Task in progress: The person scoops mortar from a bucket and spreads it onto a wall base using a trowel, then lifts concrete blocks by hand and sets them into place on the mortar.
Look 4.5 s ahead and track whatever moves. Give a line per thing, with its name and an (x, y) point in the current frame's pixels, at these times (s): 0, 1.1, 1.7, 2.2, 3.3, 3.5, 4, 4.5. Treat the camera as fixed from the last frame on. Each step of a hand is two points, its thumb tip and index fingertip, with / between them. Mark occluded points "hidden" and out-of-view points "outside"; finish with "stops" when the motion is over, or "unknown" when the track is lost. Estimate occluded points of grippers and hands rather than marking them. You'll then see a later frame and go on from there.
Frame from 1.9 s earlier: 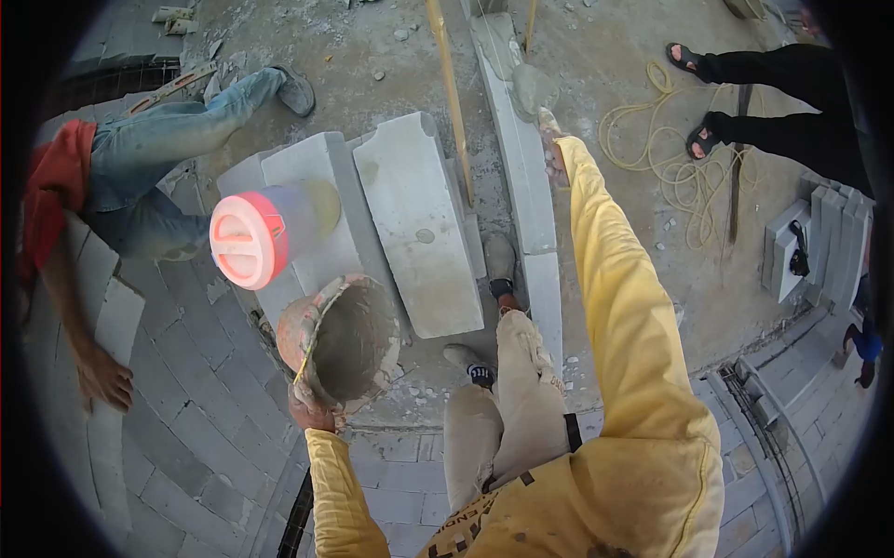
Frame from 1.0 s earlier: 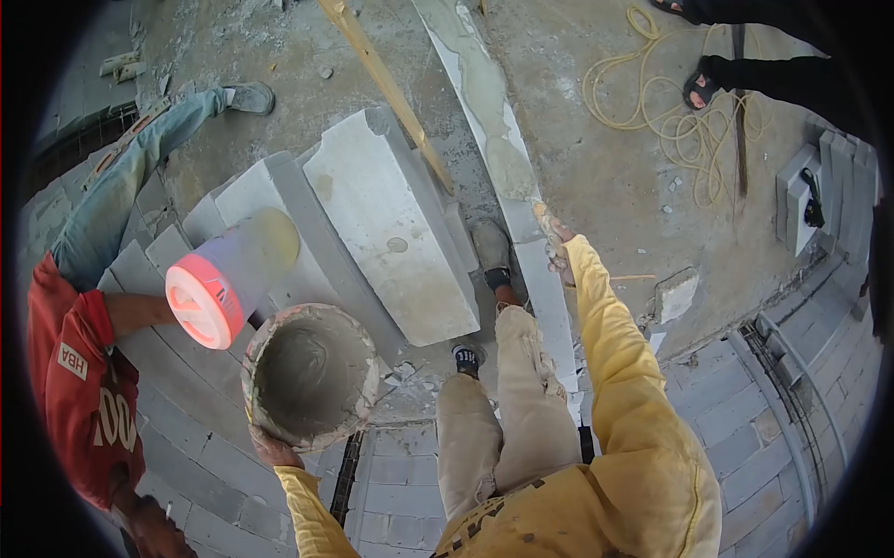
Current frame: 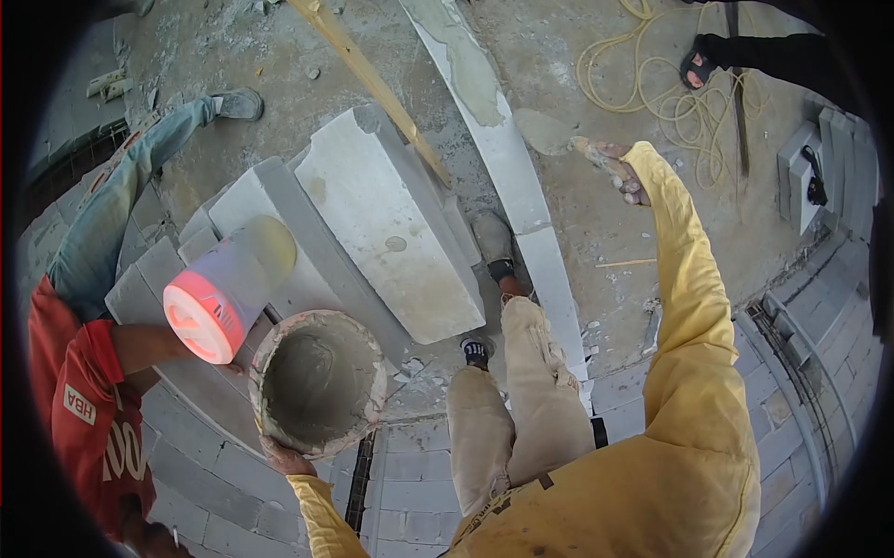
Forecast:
orange mortar bucket: (319, 382) (335, 387) (323, 411) (370, 417) (396, 358) (395, 358) (392, 351) (394, 333)
trowel with wooden handle: (562, 139) (535, 211) (599, 280) (476, 359) (450, 355) (454, 341) (520, 148) (466, 52)
left hand: (260, 440)/(265, 421) (293, 451)/(299, 431) (307, 452)/(314, 439) (327, 446)/(344, 426) (323, 376)/(340, 361) (319, 375)/(339, 360) (314, 370)/(339, 362) (315, 363)/(339, 362)
right hand: (602, 144)/(609, 162) (561, 248)/(563, 262) (590, 351)/(593, 338) (518, 420)/(537, 393) (506, 394)/(518, 370) (517, 395)/(522, 365) (549, 236)/(567, 221) (473, 81)/(502, 84)

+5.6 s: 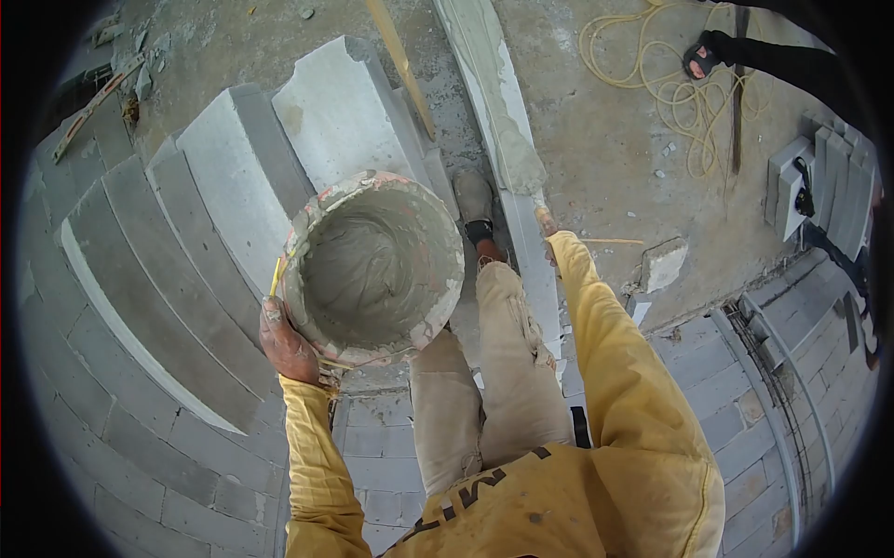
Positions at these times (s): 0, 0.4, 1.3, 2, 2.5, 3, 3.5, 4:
orange mortar bucket: (372, 269) (371, 269) (376, 267) (369, 273) (354, 306) (349, 312) (372, 293) (374, 294)
trowel with wooden handle: (531, 184) (543, 197) (548, 155) (584, 231) (412, 247) (405, 313) (524, 289) (540, 226)
left hand: (265, 304)/(294, 305) (266, 306)/(292, 300) (271, 305)/(289, 290) (270, 312)/(288, 299) (294, 331)/(313, 320) (287, 335)/(305, 324) (279, 331)/(294, 317) (281, 332)/(292, 316)
right hand: (542, 220)/(545, 247) (549, 238)/(555, 263) (521, 213)/(547, 205) (545, 273)/(557, 272) (446, 308)/(459, 284) (470, 353)/(475, 334) (542, 377)/(545, 362) (524, 285)/(546, 278)

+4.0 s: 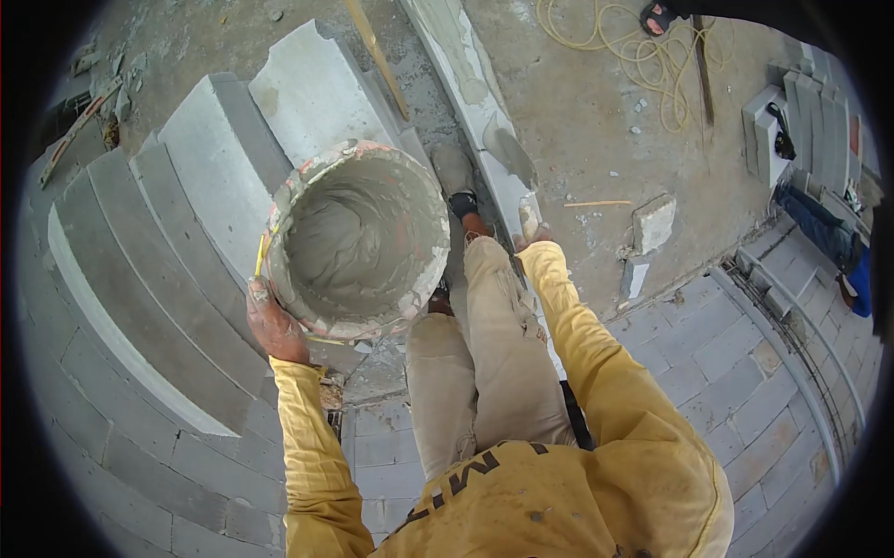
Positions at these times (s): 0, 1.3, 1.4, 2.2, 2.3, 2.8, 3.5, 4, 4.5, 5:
trowel with wooden handle: (522, 177) (439, 228) (417, 217) (500, 251) (550, 224) (519, 116) (513, 163) (555, 223) (519, 114) (541, 215)
left hand: (258, 285)/(272, 277) (266, 284)/(291, 276) (288, 284)/(309, 280) (276, 263)/(301, 259) (266, 266)/(290, 261) (247, 277)/(275, 271) (251, 276)/(272, 272) (250, 282)/(271, 277) (252, 282)/(275, 274) (258, 289)/(266, 269)
right hand: (515, 238)/(537, 230) (496, 298)/(505, 269) (459, 282)/(470, 256) (550, 320)/(558, 306) (581, 306)/(589, 291) (573, 141)/(572, 127) (564, 158)/(558, 143) (600, 224)/(600, 209) (547, 172)/(553, 154) (556, 267)/(566, 251)

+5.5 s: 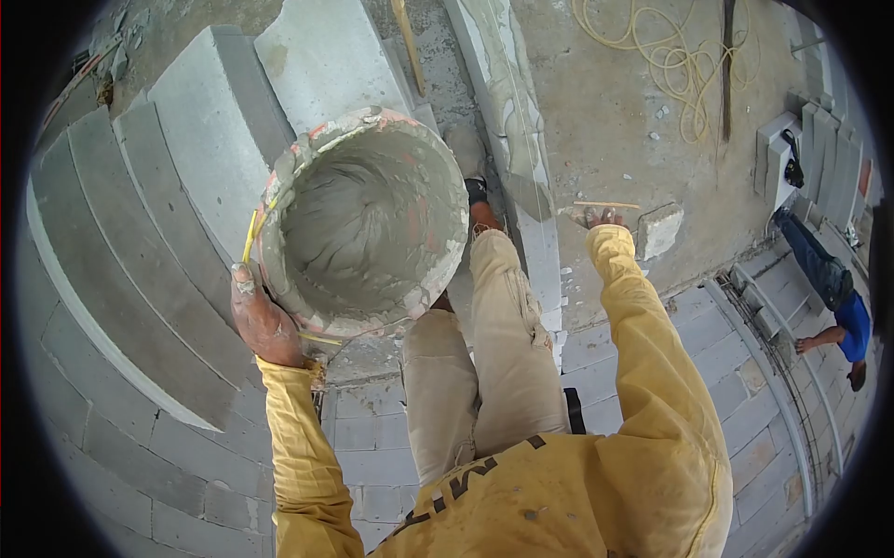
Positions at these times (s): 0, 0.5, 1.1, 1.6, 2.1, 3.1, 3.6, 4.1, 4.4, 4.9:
orange mortar bucket: (360, 223) (353, 232) (348, 294) (371, 301) (393, 260) (400, 260) (392, 264) (399, 303) (392, 312) (406, 306)
trowel with wooden handle: (546, 205) (589, 253) (459, 202) (396, 275) (530, 287) (541, 238) (588, 298) (454, 183) (422, 261) (412, 309)
left hand: (243, 275)/(264, 264) (241, 273)/(267, 258) (304, 306)/(316, 282) (314, 312)/(315, 281) (272, 289)/(292, 262) (283, 306)/(300, 266) (304, 310)/(282, 274) (331, 337)/(335, 302) (353, 334)/(345, 306) (357, 322)/(354, 299)
right hand: (590, 230)/(592, 216) (614, 288)/(622, 273) (484, 289)/(509, 253) (424, 350)/(430, 337) (560, 369)/(546, 367) (512, 277)/(523, 278) (557, 337)/(570, 328) (489, 271)/(507, 243) (450, 320)/(462, 311) (468, 389)/(461, 385)

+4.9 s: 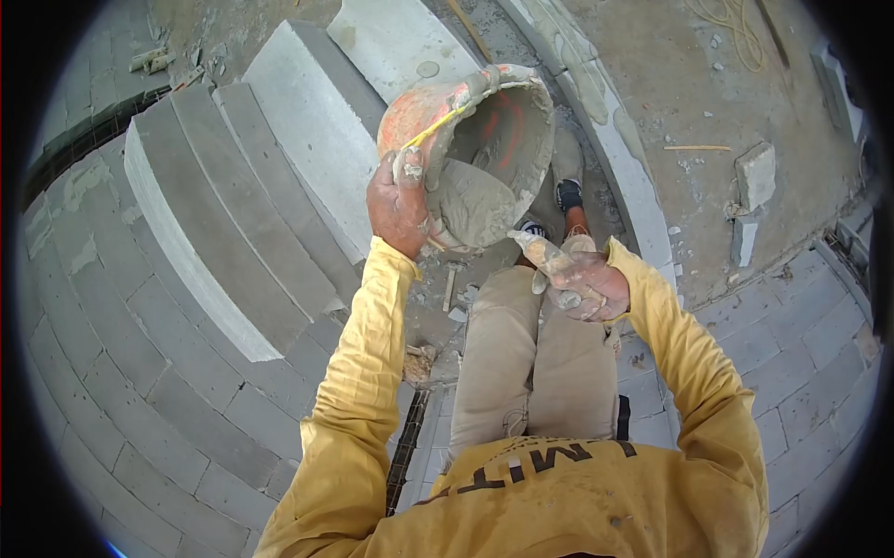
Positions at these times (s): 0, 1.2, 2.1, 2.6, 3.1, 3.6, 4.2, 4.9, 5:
orange mortar bucket: (468, 155) (453, 142) (448, 139) (441, 159) (309, 209) (321, 221) stops
trowel with wooden handle: (499, 222) (612, 200) (603, 225) (546, 184) (370, 219) (317, 241) stops
concrete block with chipped corners: (401, 46) (401, 46) (401, 46) (401, 46) (401, 46) (401, 46) (401, 46) (424, 64) (415, 54)
left hand: (411, 153)/(419, 162) (404, 177)/(370, 139) (336, 154)/(356, 139) (390, 185)/(404, 186) (308, 302)/(269, 305) (312, 339)/(321, 309) (451, 200)/(470, 215) (449, 183)/(472, 185) (430, 161)/(451, 169)
right hand: (556, 278)/(551, 282) (572, 203)/(591, 203) (596, 259)/(611, 249) (553, 269)/(579, 230) (347, 350)/(356, 281) (442, 332)/(452, 294) (525, 102)/(537, 117) (523, 94)/(526, 110) (506, 84)/(522, 94)

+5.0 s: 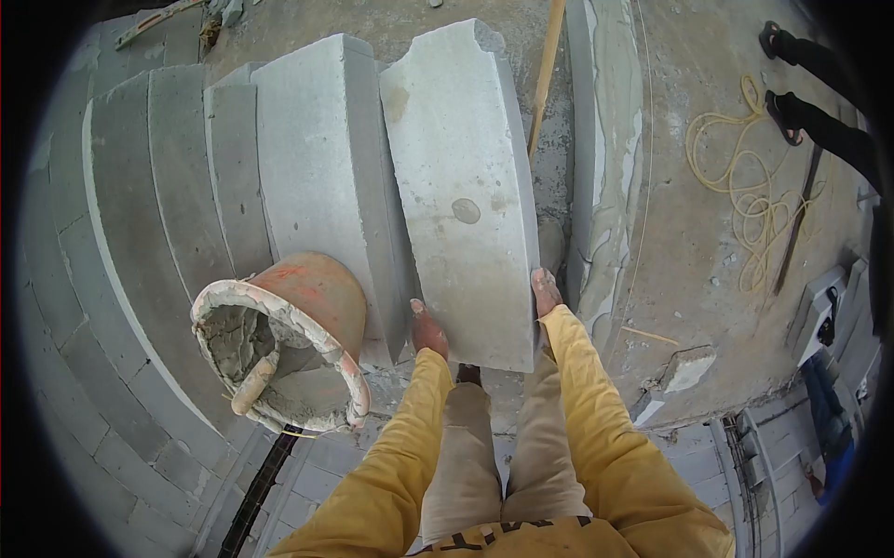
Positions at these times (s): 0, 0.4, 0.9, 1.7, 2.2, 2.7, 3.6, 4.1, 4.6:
concrete block with chipped corners: (465, 198) (468, 232) (459, 245) (459, 229) (461, 225) (452, 234) (452, 242) (414, 273) (416, 275)
left hand: (414, 299)/(429, 302) (417, 275)/(448, 275) (427, 300)/(460, 301) (436, 303)/(468, 303) (432, 282)/(463, 280) (425, 283)/(450, 282) (429, 299)/(435, 295) (444, 363)/(465, 356) (457, 369)/(471, 357)
right hand: (530, 268)/(535, 264) (483, 347)/(534, 323) (454, 390)/(497, 360) (457, 374)/(511, 328) (464, 366)/(519, 327) (470, 365)/(525, 332) (469, 358)/(527, 327) (472, 357)/(515, 335) (465, 355)/(523, 323)

